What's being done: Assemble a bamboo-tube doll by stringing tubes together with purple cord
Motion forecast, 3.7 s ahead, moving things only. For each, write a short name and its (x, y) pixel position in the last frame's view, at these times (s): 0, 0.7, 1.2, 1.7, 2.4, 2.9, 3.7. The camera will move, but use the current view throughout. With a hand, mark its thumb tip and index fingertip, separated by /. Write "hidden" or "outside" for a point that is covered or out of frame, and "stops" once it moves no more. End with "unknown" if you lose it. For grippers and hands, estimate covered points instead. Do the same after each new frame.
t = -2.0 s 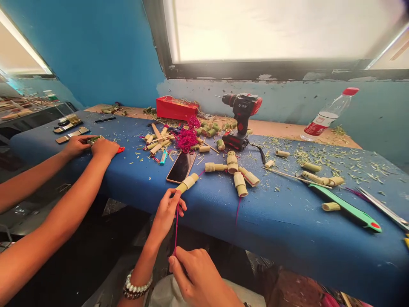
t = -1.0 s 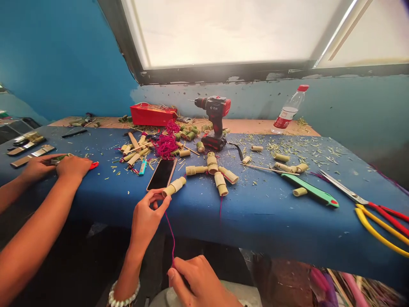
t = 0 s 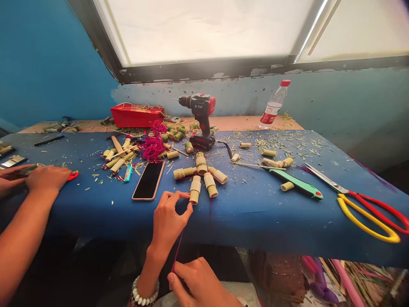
stepped bamboo tube: (196, 188) (196, 189) (199, 183) (198, 184) (198, 184) (198, 185) (171, 211)
purple cord: (178, 249) (185, 245) (189, 242) (188, 245) (190, 242) (189, 243) (184, 240)
left hand: (188, 202)/(188, 199) (196, 198)/(194, 189) (202, 194)/(197, 183) (195, 196)/(196, 186) (196, 194)/(197, 185) (199, 197)/(196, 184) (160, 221)/(162, 217)
right hand: (172, 279)/(179, 290) (174, 275)/(173, 278) (183, 270)/(184, 274) (184, 276)/(185, 276) (183, 267)/(186, 269) (182, 269)/(186, 269) (243, 217)/(229, 213)

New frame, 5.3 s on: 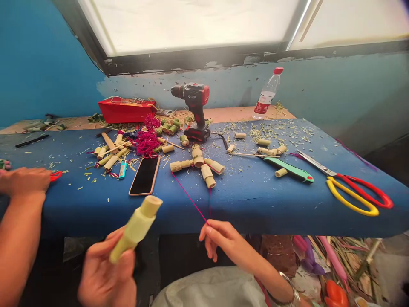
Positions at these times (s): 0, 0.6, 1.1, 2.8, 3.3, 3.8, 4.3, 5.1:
stepped bamboo tube: (136, 229) (194, 179) (190, 180) stops
purple cord: (190, 199) (200, 240) (193, 218) (158, 195) (161, 192) (168, 211) (168, 215) (168, 218)
left hand: (139, 234)/(134, 227) (200, 187)/(190, 185) (166, 206)/(165, 220) (126, 190)/(125, 178) (170, 154)/(172, 151) (190, 159)/(190, 161) (193, 160)/(193, 164) (190, 162)/(191, 162)
right hand: (202, 228)/(201, 243) (213, 263)/(214, 274) (230, 222)/(234, 233) (191, 153)/(190, 155) (185, 161)/(181, 160) (208, 189)/(202, 188) (208, 165)/(204, 165) (203, 154)/(202, 156)

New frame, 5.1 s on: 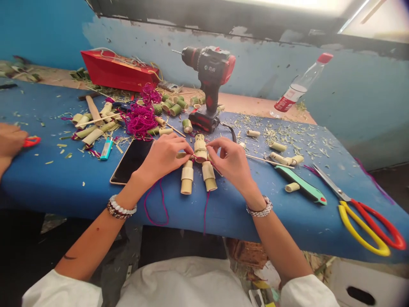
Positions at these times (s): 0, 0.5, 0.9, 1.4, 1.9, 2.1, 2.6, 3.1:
stepped bamboo tube: (187, 177) (187, 177) (187, 177) (187, 178) (192, 191) (193, 202) (191, 212) (190, 220)
purple cord: (153, 217) (149, 212) (160, 208) (162, 207) (162, 213) (162, 214) (157, 182) (153, 188)
left hand: (190, 154)/(190, 155) (176, 149)/(177, 150) (168, 171)/(171, 173) (169, 172)/(171, 171) (171, 172)/(175, 172) (170, 181)/(176, 181) (160, 205)/(167, 217) (161, 213)/(163, 218)
right hand: (208, 148)/(206, 151) (219, 146)/(215, 148) (215, 154)/(209, 160) (187, 195)/(179, 182) (194, 204)/(186, 197) (198, 216)/(188, 209) (197, 226)/(189, 218) (197, 231)/(190, 226)

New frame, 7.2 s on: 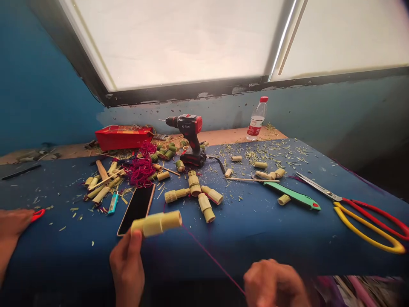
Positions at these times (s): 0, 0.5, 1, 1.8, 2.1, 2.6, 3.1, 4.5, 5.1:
stepped bamboo tube: (157, 224) (159, 234) (188, 220) (188, 212) stops
purple cord: (214, 260) (208, 271) (203, 281) hidden hidden (179, 256) hidden (187, 247) (187, 247)
left hand: (139, 230)/(147, 229) (155, 211)/(152, 213) (181, 214)/(178, 207) (186, 227)/(183, 214) (184, 226)/(182, 211) (187, 224)/(184, 211) (187, 227)/(185, 209) (174, 204)/(172, 194) (176, 201)/(174, 190)

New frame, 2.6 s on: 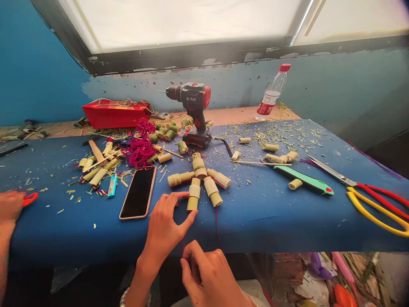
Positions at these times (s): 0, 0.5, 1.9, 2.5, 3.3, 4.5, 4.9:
purple cord: (185, 239) hidden (193, 230) (193, 230) (193, 230) (200, 230) (201, 232)
left hand: (192, 209)/(189, 196) (193, 211)/(191, 194) (179, 188)/(176, 178) (180, 185)/(178, 174) (183, 188)/(181, 175) (195, 222)/(195, 226) (197, 203)/(187, 189)
right hand: (189, 258)/(185, 265) (222, 245)/(221, 256) (252, 194)/(250, 194) (222, 183)/(223, 176) (225, 172)/(221, 163) (222, 241)/(229, 264) (229, 201)/(230, 195)

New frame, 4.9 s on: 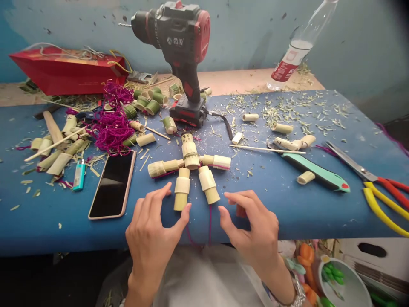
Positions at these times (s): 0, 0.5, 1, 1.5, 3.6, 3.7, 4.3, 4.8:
left hand: (184, 203)/(170, 186) (189, 197)/(184, 180) (189, 202)/(187, 181) (182, 198)/(184, 180) (176, 194)/(177, 176) (177, 195)/(176, 177) (173, 198)/(176, 179) (175, 198)/(175, 182)
right hand: (223, 206)/(225, 199) (201, 191)/(208, 171) (209, 196)/(206, 173) (213, 193)/(207, 173) unknown

